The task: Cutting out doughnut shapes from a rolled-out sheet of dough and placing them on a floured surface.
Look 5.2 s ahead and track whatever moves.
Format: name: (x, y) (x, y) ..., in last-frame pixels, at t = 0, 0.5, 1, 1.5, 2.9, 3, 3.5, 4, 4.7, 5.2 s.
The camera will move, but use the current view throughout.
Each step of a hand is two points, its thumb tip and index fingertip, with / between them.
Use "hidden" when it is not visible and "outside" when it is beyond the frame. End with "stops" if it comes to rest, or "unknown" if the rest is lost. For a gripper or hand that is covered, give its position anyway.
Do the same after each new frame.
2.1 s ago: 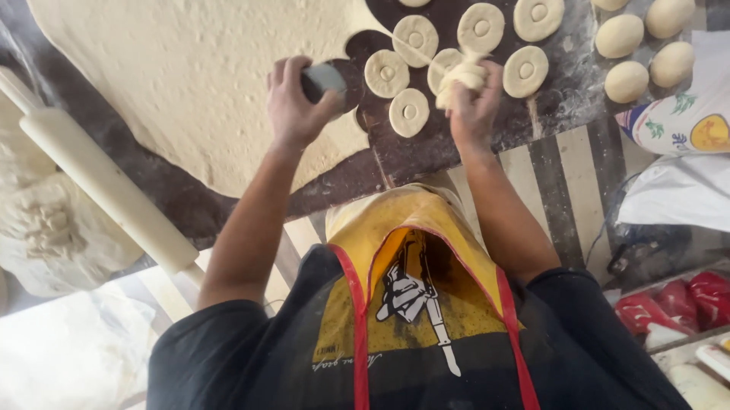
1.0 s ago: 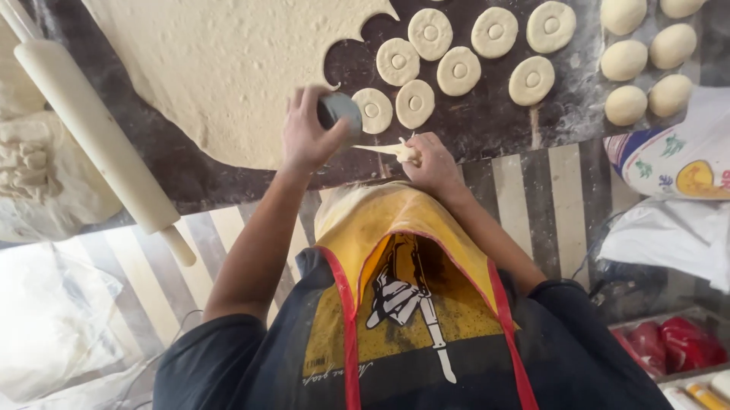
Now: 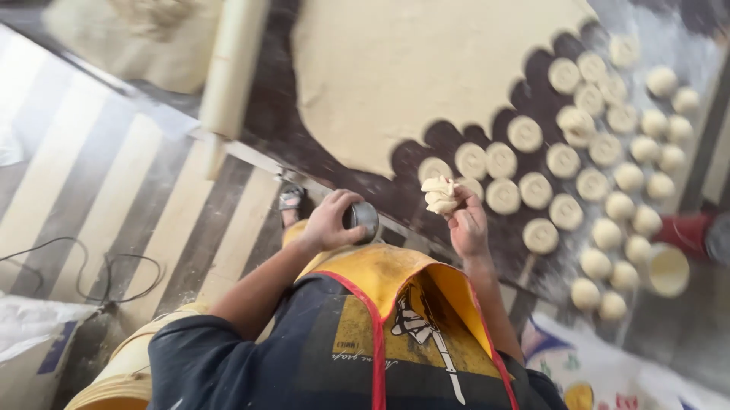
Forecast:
round metal doughnut cutter: (360, 221) (85, 183) (54, 147) (273, 145) (325, 138) (327, 135) stops
rolled-out dough sheet: (416, 66) (416, 66) (416, 66) (416, 66) (393, 85) (390, 88) (391, 96) (385, 108) (397, 103) (395, 96)
wad of dough scraps: (440, 195) (230, 43) (161, 57) stops
left hand: (360, 228)/(356, 197) (203, 205)/(180, 172) (172, 173)/(155, 143) (280, 189)/(284, 156) (294, 169)/(289, 139) (297, 168)/(290, 137) (348, 128)/(330, 89) (323, 83)/(314, 79) (326, 93)/(325, 95) (316, 87)/(315, 86)
right hand: (454, 211)/(452, 189) (228, 48)/(219, 21) (305, 143)/(302, 141) (392, 212)/(395, 205) (486, 145)/(490, 143) (485, 151)/(495, 146) (375, 175)/(388, 144) (411, 165)/(437, 155) (441, 154)/(438, 155) (450, 161)/(461, 156)

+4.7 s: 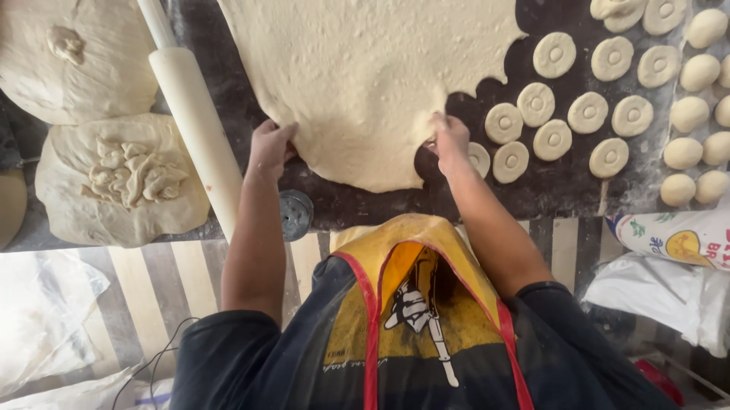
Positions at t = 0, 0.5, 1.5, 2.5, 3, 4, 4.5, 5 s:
round metal doughnut cutter: (292, 214) (292, 214) (292, 214) (340, 189) (400, 162) outside outside outside
rolled-out dough sheet: (365, 74) (359, 68) (359, 21) (359, 21) outside outside stops
left hand: (286, 116)/(288, 115) (274, 115)/(273, 110) (369, 121)/(357, 75) (335, 219)/(308, 169) (366, 168)/(345, 148) outside outside outside
right hand: (439, 109)/(436, 109) (453, 112)/(463, 99) (371, 124)/(387, 78) outside outside outside outside outside

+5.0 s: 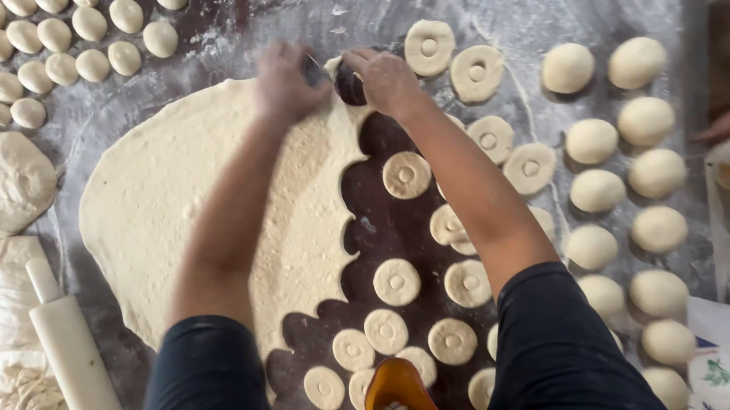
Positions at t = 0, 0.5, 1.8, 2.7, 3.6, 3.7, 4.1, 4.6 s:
round metal doughnut cutter: (310, 71) (300, 71) (325, 186) (337, 238) (309, 318) (301, 310) (267, 351) (258, 365)
wad of dough scraps: (358, 75) (370, 83) (344, 175) (351, 217) (336, 286) (346, 305) (329, 359) (309, 397)
left hand: (320, 79)/(301, 46) (311, 51)/(277, 24) (336, 196)/(319, 158) (351, 247)/(335, 218) (320, 327)/(311, 292) (323, 323)/(309, 290) (287, 340)/(279, 317) (277, 365)/(265, 334)
right hand: (366, 74)/(347, 57) (373, 80)/(365, 63) (345, 182)/(335, 169) (358, 225)/(353, 208) (330, 310)/(333, 291) (334, 321)/(345, 306) (329, 369)/(332, 348) (302, 404)/(308, 391)

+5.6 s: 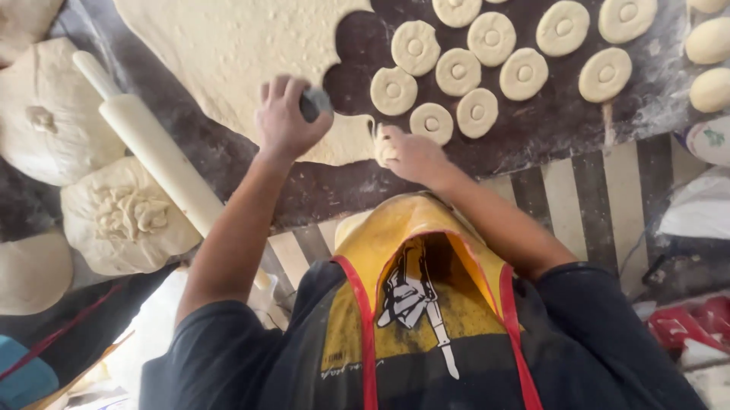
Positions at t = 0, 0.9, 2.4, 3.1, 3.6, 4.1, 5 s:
round metal doughnut cutter: (313, 105) (340, 135) (328, 194) (351, 211) (351, 211) (351, 211) (319, 201)
wad of dough scraps: (386, 148) (410, 187) (410, 195) (136, 239) (132, 212) stops
left hand: (329, 113)/(312, 84) (350, 143)/(334, 119) (366, 184)/(358, 159) (164, 246)/(167, 230) (163, 229)/(136, 226) (219, 216)/(199, 214) (319, 200)/(288, 194)
right hand: (388, 156)/(387, 129) (414, 194)/(410, 173) (425, 205)/(414, 154) (320, 226)/(292, 191) (338, 205)/(333, 195) (391, 157)/(387, 147) outside

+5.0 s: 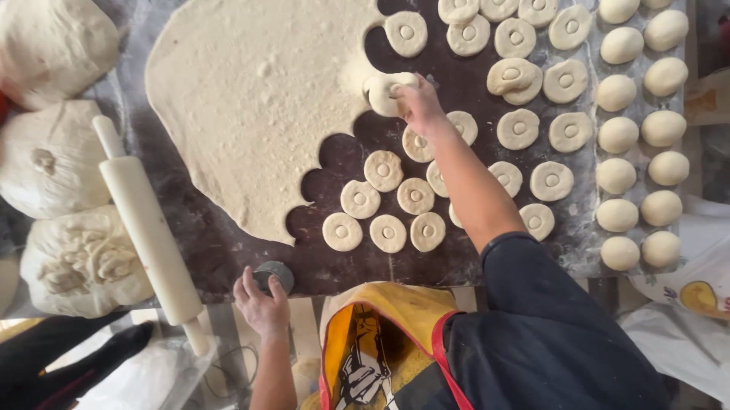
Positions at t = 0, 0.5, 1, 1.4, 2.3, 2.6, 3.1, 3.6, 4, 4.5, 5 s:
round metal doughnut cutter: (273, 279) (273, 280) (269, 279) (269, 281) (258, 270) (261, 263) (264, 86) outside outside outside outside
rolled-out dough sheet: (257, 102) (257, 102) (257, 102) (257, 102) (257, 102) (251, 97) (242, 91) (224, 87) stops
wad of dough scraps: hidden hidden hidden hidden hidden hidden hidden hidden outside outside (361, 13)
cut dough ring: (390, 93) (454, 93) (437, 86) stops
cut dough ring: (405, 33) (405, 33) (405, 35) (428, 65) outside outside stops
left hand: (273, 277)/(245, 267) (273, 279)/(244, 272) (269, 278)/(241, 271) (271, 279)/(243, 271) (275, 272)/(234, 257) (269, 272)/(237, 248) (270, 95)/(248, 65) outside outside outside outside
right hand: (398, 90)/(401, 75) (457, 82)/(452, 70) (409, 25)/(422, 6) (437, 52)/(439, 38) (340, 78)/(367, 50) (353, 65)/(363, 56) (363, 34)/(364, 25) outside outside outside (364, 13)/(365, 5)

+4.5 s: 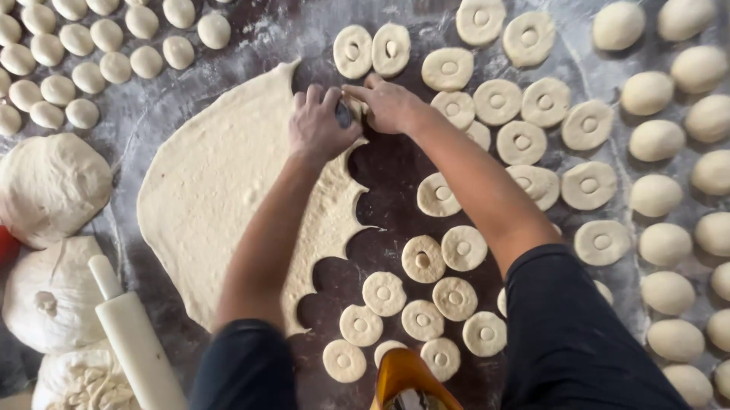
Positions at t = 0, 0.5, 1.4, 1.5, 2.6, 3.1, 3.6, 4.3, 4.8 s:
round metal doughnut cutter: (341, 113) (317, 113) (321, 148) (332, 155) (308, 256) (325, 272) (282, 317) (307, 331) (322, 371)
wad of dough scraps: (359, 100) (375, 137) (389, 163) (390, 180) (373, 277) (372, 289) (340, 335) (351, 372) (350, 372)
left hand: (348, 105)/(328, 73) (330, 111)/(299, 89) (342, 149)/(312, 132) (338, 145)/(310, 126) (323, 264)/(306, 236) (341, 285)/(326, 250) (296, 324)/(281, 298) (315, 345)/(297, 316) (338, 382)/(323, 354)
right hand: (368, 100)/(347, 83) (378, 137)/(379, 128) (392, 158)/(396, 152) (391, 180)/(393, 161) (373, 280)/(372, 261) (360, 297)/(368, 283) (335, 338)/(329, 311) (349, 376)/(353, 363) (348, 378)/(353, 367)

